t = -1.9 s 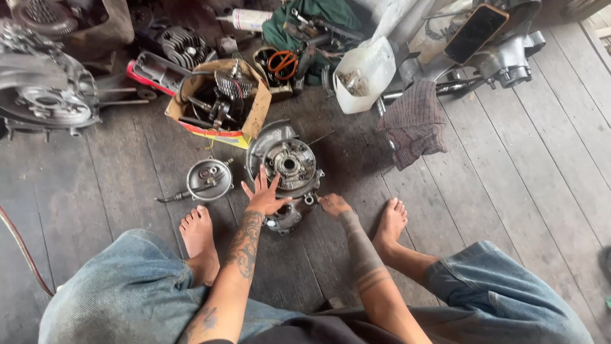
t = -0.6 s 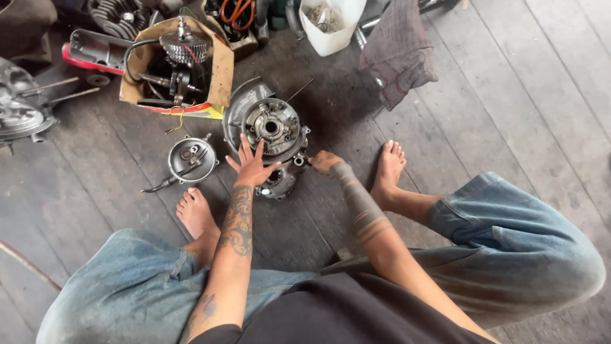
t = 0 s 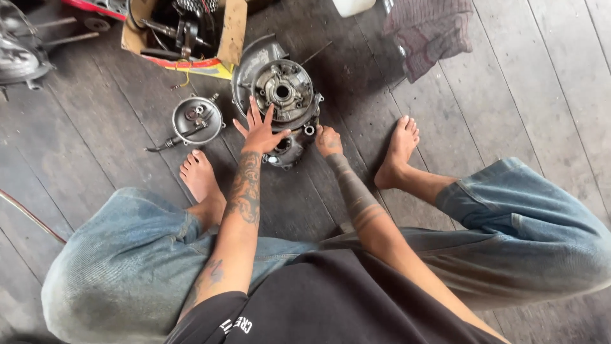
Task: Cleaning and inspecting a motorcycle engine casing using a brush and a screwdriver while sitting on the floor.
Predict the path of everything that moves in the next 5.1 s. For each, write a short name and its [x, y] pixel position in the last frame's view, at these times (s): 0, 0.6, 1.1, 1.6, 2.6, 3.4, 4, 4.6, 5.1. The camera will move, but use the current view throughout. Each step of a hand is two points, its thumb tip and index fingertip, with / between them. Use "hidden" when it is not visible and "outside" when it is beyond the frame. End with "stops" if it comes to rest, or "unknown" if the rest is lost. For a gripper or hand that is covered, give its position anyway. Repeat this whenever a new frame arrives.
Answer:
silver engine casing half: [278, 100] [278, 104] [281, 103] [281, 101] [282, 104] [317, 109] [342, 99] [331, 101] [305, 111]
yellow-handled brush: [318, 125] [323, 132] [318, 145] [330, 134] [344, 130] [375, 110] [375, 106] [374, 97] [349, 91]
left hand: [288, 127]/[271, 103] [289, 130]/[270, 106] [292, 130]/[273, 106] [294, 128]/[275, 103] [249, 103]/[233, 104] [329, 105]/[296, 78] [360, 49]/[357, 26] [334, 51]/[322, 67] [279, 75]/[272, 94]
right hand: [319, 124]/[321, 136] [325, 134]/[327, 142] [321, 150]/[319, 158] [331, 139]/[333, 144] [345, 130]/[342, 135] [375, 109]/[381, 112] [351, 116]/[361, 100] [359, 111]/[371, 103] [331, 105]/[340, 99]

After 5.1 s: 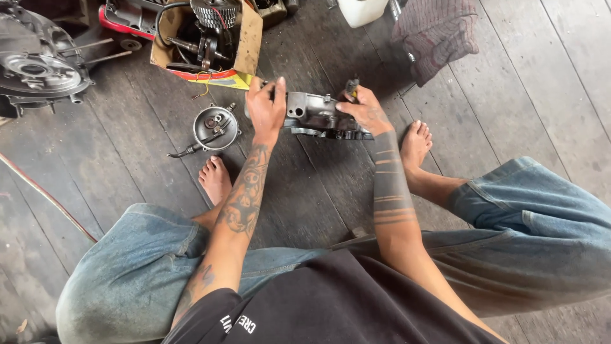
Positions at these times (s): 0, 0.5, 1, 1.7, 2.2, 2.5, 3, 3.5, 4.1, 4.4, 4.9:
silver engine casing half: [309, 114] [306, 100] [306, 93] [312, 94] [308, 94] [304, 96] [310, 97] [306, 96] stops
yellow-handled brush: [352, 93] [331, 68] [338, 60] [330, 84] [317, 86] [314, 89] [316, 91] [316, 92] [339, 83] [334, 84] [338, 80]
left hand: [282, 80]/[277, 99] [270, 85]/[268, 104] [305, 112]/[289, 87] [312, 107]/[289, 88] [308, 109]/[286, 90] [311, 111]/[283, 90] [311, 111]/[285, 90] [273, 113]/[276, 82] [269, 108]/[272, 85] stops
right hand: [336, 107]/[345, 101] [322, 84]/[320, 71] [327, 76]/[325, 68] [337, 103]/[336, 78] [330, 102]/[323, 86] [327, 109]/[318, 92] [328, 112]/[321, 92] [329, 108]/[319, 90] [345, 99]/[342, 86] [340, 97]/[333, 85] [347, 94]/[338, 84]

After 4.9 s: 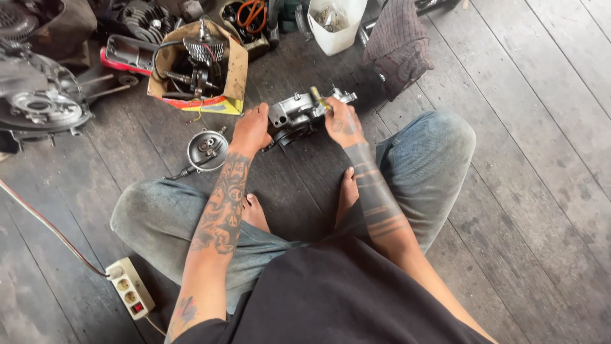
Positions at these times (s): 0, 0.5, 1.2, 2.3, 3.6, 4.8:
yellow-handled brush: [321, 100] [328, 102] [325, 116] [325, 112] [321, 119] [307, 126]
right hand: [330, 111]/[321, 104] [334, 112]/[329, 105] [328, 132]/[327, 116] [323, 128]/[325, 112] [318, 126]/[323, 113] [310, 136]/[305, 126]

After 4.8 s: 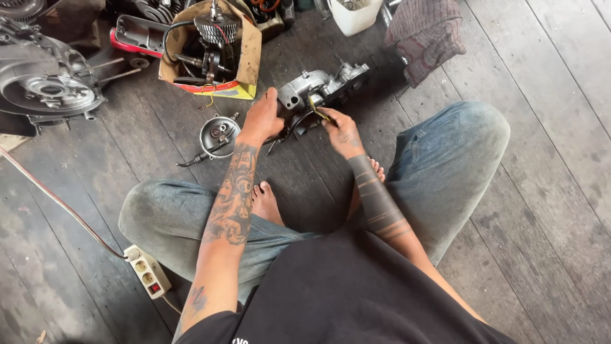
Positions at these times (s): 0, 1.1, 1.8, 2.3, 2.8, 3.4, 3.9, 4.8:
yellow-handled brush: [320, 113] [318, 102] [333, 101] [336, 98] [334, 103] [341, 97] [338, 86] [337, 93]
right hand: [322, 123]/[317, 112] [316, 105]/[317, 102] [330, 102]/[333, 100] [335, 100]/[339, 98] [334, 108]/[338, 107] [344, 100]/[348, 99] [339, 92]/[341, 93] [339, 96]/[342, 98]

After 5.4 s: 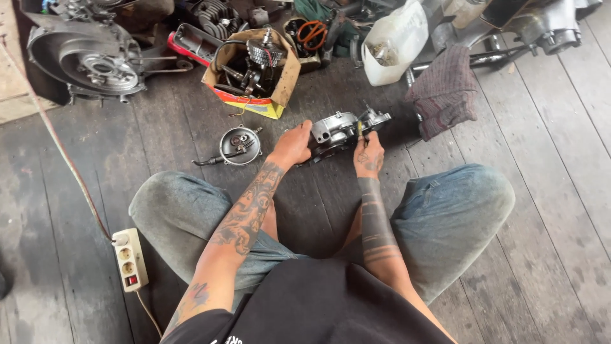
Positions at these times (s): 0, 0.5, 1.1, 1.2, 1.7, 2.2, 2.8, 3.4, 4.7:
yellow-handled brush: [361, 133] [360, 127] [348, 127] [344, 126] [365, 117] [359, 119] [354, 118] [365, 121] [352, 140]
right hand: [363, 140]/[365, 140] [361, 133]/[364, 134] [348, 130]/[353, 131] [344, 131]/[347, 132] [361, 118]/[364, 120] [361, 119]/[365, 122] [355, 118]/[358, 121] [366, 122]/[368, 123] [353, 144]/[357, 144]

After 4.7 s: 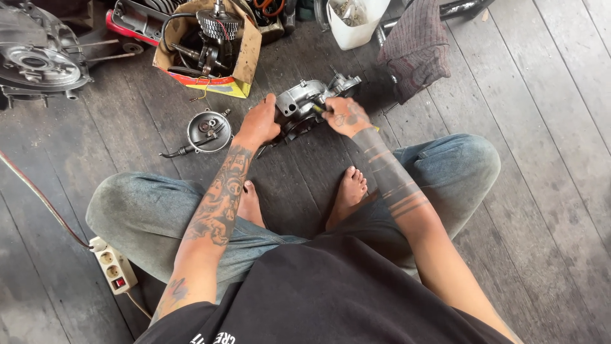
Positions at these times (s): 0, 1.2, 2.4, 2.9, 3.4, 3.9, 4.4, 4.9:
yellow-handled brush: [324, 111] [308, 102] [305, 99] [327, 106] [332, 103] [342, 95] [333, 93] [334, 101]
right hand: [325, 116]/[329, 115] [307, 106]/[313, 109] [303, 103]/[310, 104] [325, 108]/[330, 109] [327, 106]/[332, 106] [340, 95]/[341, 95] [334, 99]/[336, 104] [340, 114]/[338, 108]

